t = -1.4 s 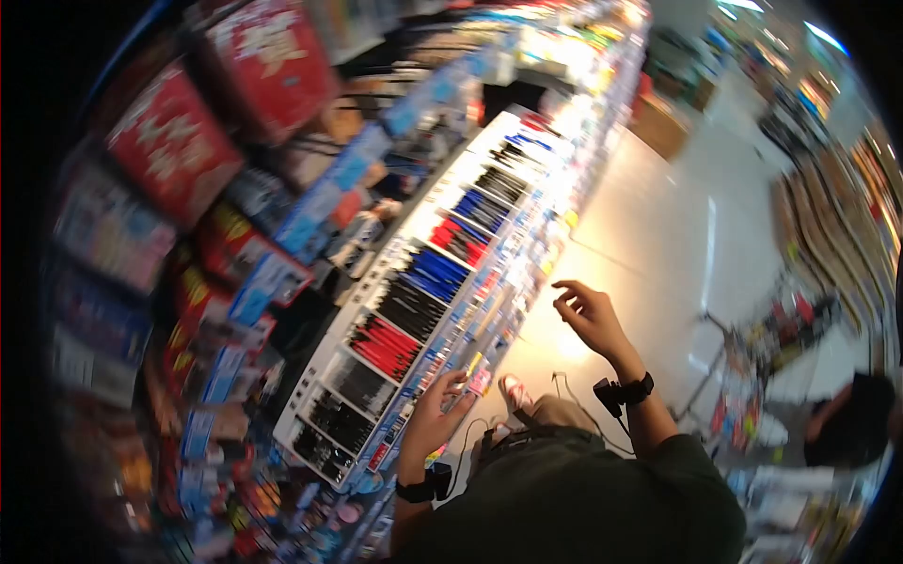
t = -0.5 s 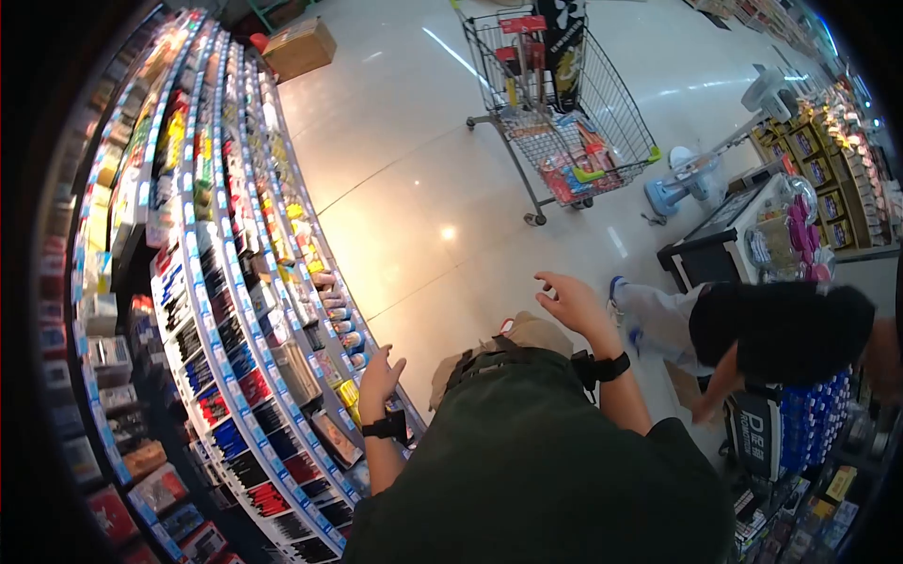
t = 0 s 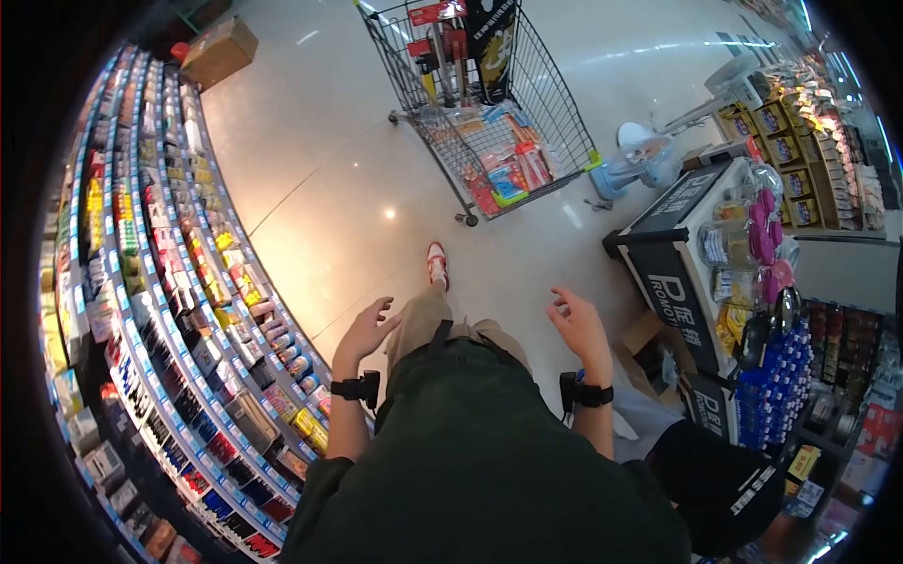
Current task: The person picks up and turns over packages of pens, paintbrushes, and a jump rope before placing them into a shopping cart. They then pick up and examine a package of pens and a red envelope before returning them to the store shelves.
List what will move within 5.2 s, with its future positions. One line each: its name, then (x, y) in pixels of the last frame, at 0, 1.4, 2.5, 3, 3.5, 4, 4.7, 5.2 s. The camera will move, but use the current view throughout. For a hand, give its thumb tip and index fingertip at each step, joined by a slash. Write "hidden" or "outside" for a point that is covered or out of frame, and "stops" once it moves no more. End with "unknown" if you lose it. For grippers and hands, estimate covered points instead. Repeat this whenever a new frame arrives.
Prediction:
red carded pen pack: (484, 192) (516, 182) (499, 163) (462, 331) (496, 397) (571, 433) (577, 468) (567, 473)
red carded pen pack: hidden hidden (525, 181) (489, 365) (492, 386) (528, 401) (601, 468) (600, 472)
left hand: (400, 318)/(391, 299) (533, 155)/(517, 158) (478, 153)/(469, 151) (502, 366)/(482, 352) (553, 416)/(528, 422) (611, 423)/(597, 446) (623, 468)/(599, 469) (614, 482)/(598, 479)
right hand: (551, 311)/(555, 291) (575, 131)/(575, 125) (536, 141)/(521, 140) (513, 336)/(498, 329) (529, 368)/(509, 361) (556, 375)/(528, 376) (617, 444)/(583, 463) (622, 453)/(597, 471)

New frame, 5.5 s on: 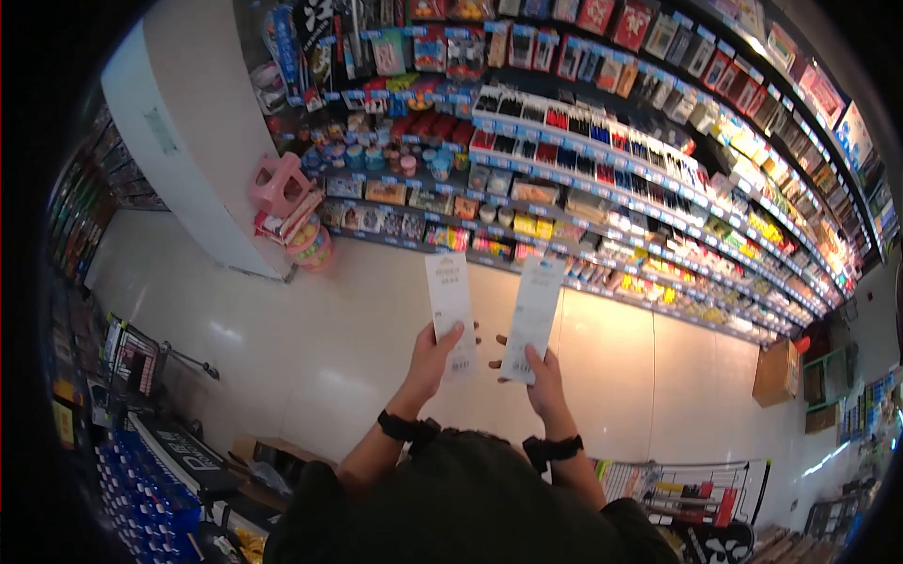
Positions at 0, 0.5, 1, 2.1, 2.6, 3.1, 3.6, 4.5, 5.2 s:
red carded pen pack: (451, 313) (492, 332) (558, 353) (614, 255) (633, 226) (702, 198) (756, 117) (773, 92) (770, 97)
red carded pen pack: (532, 319) (560, 340) (611, 352) (693, 290) (710, 247) (757, 240) (792, 185) (768, 109) (756, 102)
left hand: (456, 324)/(466, 322) (492, 342)/(504, 345) (564, 364)/(562, 356) (618, 245)/(628, 252) (639, 223)/(641, 228) (708, 201)/(708, 204) (759, 120)/(759, 123) (777, 91)/(776, 88) (774, 95)/(774, 93)
right hand: (528, 344)/(513, 335) (555, 365)/(537, 359) (604, 374)/(602, 360) (673, 300)/(671, 295) (717, 263)/(696, 248) (750, 247)/(748, 245) (785, 191)/(789, 189) (769, 113)/(773, 107) (756, 103)/(758, 101)

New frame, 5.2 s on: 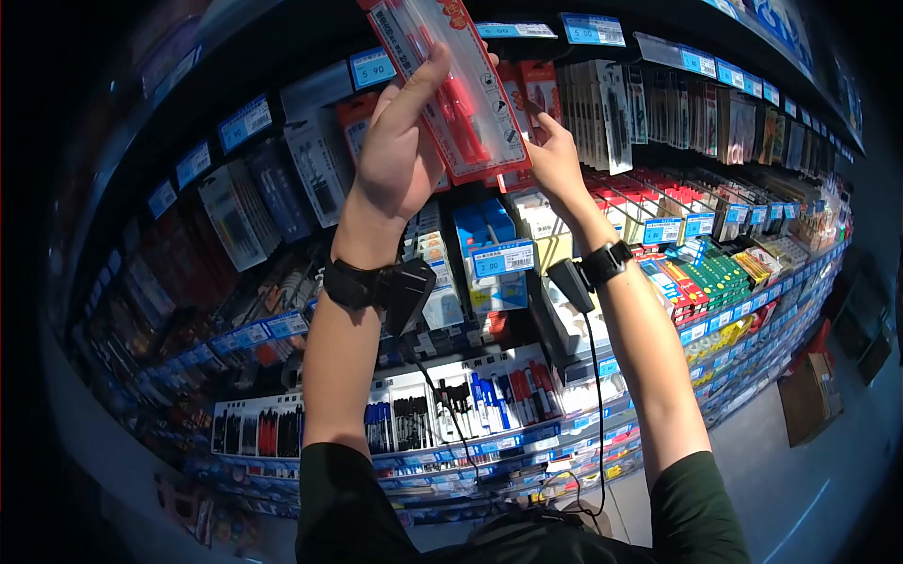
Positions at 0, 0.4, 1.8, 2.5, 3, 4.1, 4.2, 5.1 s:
red carded pen pack: (449, 82) (498, 134) (472, 137) hidden hidden hidden hidden hidden
red carded pen pack: (516, 130) (462, 107) hidden hidden hidden hidden hidden hidden
left hand: (430, 52)/(473, 42) (513, 145)/(519, 152) (403, 137)/(468, 104) (547, 498)/(546, 489) outside unknown
right hand: (506, 136)/(523, 117) (568, 111)/(537, 104) (524, 118)/(532, 113) (672, 488)/(674, 480) unknown

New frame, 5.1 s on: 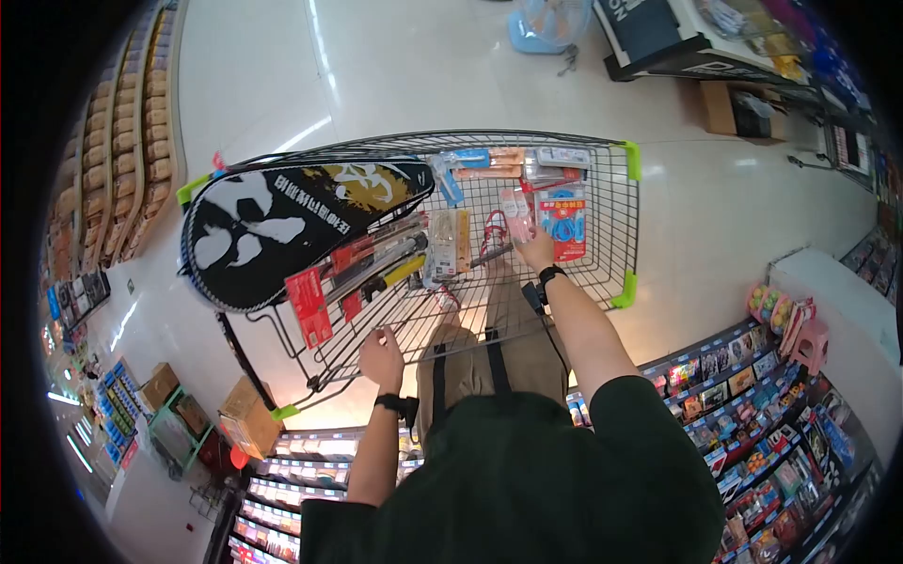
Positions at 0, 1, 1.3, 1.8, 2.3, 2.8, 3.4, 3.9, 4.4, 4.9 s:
pink paintbrush pack: (516, 219) (505, 227) (522, 329) (583, 451) (673, 465) (702, 489) (741, 450) (770, 420) (800, 422) (767, 454)
pink paintbrush pack: (522, 223) (521, 226) (551, 336) (605, 476) (668, 489) (693, 496) (737, 454) (767, 423) (798, 423) (763, 456)
left hand: (388, 327)/(385, 336) (382, 334)/(378, 338) (389, 345)/(382, 343) (503, 499)/(522, 487) (631, 518)/(639, 503) (684, 511)/(689, 500) (745, 460)/(746, 451) (795, 415)/(792, 405) (798, 442)/(798, 438) (765, 467)/(763, 466)
right hand: (517, 239)/(533, 223) (502, 226)/(508, 222) (536, 358)/(549, 331) (592, 517)/(602, 495) (677, 516)/(676, 501) (703, 517)/(701, 507) (747, 479)/(747, 473) (770, 453)/(769, 448) (782, 449)/(783, 446) (760, 463)/(760, 458)

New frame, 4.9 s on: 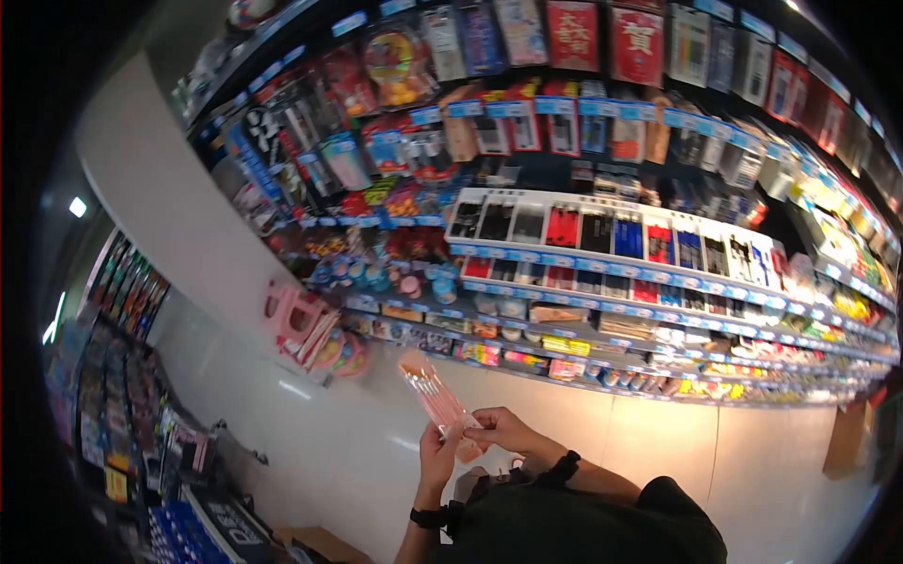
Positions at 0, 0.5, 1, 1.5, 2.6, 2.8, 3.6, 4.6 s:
pink paintbrush pack: (435, 399) (514, 401) (534, 485) (614, 515) (454, 532) (475, 529) (460, 529) (726, 483)
pink paintbrush pack: (444, 399) (597, 411) (633, 508) (687, 535) (746, 549) outside (708, 502) (801, 490)
left hand: (455, 423)/(456, 415) (519, 439)/(526, 432) (526, 518)/(530, 516) (601, 547)/(598, 544) outside/(476, 560) (500, 561)/(489, 555) (472, 555)/(478, 545) (724, 516)/(729, 497)
right hand: (468, 434)/(461, 429) (568, 448)/(571, 441) (619, 538)/(614, 533) (664, 562)/(662, 557) outside outside (697, 535)/(698, 521) (773, 540)/(779, 506)

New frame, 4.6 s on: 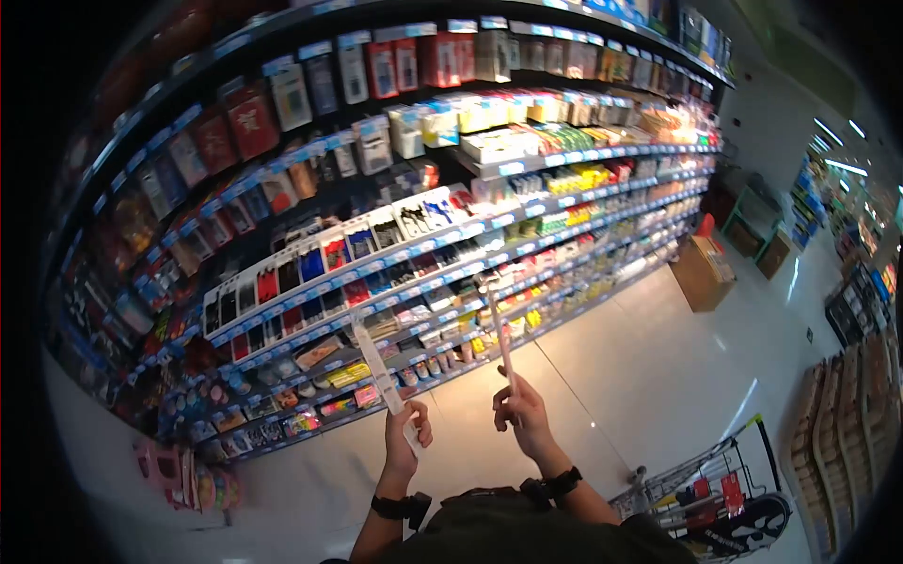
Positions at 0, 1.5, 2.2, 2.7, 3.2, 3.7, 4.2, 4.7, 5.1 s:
pink paintbrush pack: (384, 381) (667, 257) (737, 255) (753, 257) (765, 234) (764, 258) (768, 275) (757, 280) (759, 280)
pink paintbrush pack: (502, 343) (680, 262) (740, 263) (758, 264) (771, 246) (767, 258) (766, 272) stops
left hand: (409, 407)/(414, 391) (667, 269)/(667, 271) (736, 262)/(730, 264) (753, 264)/(748, 262) (767, 243)/(761, 241) (772, 265)/(764, 266) (779, 284)/(769, 283) (774, 300)/(768, 301) (776, 301)/(769, 301)
right hand: (507, 400)/(500, 370) (677, 278)/(679, 278) (736, 267)/(733, 270) (756, 266)/(753, 269) (769, 248)/(765, 249) (769, 262)/(765, 263) (769, 275)/(764, 276) stops

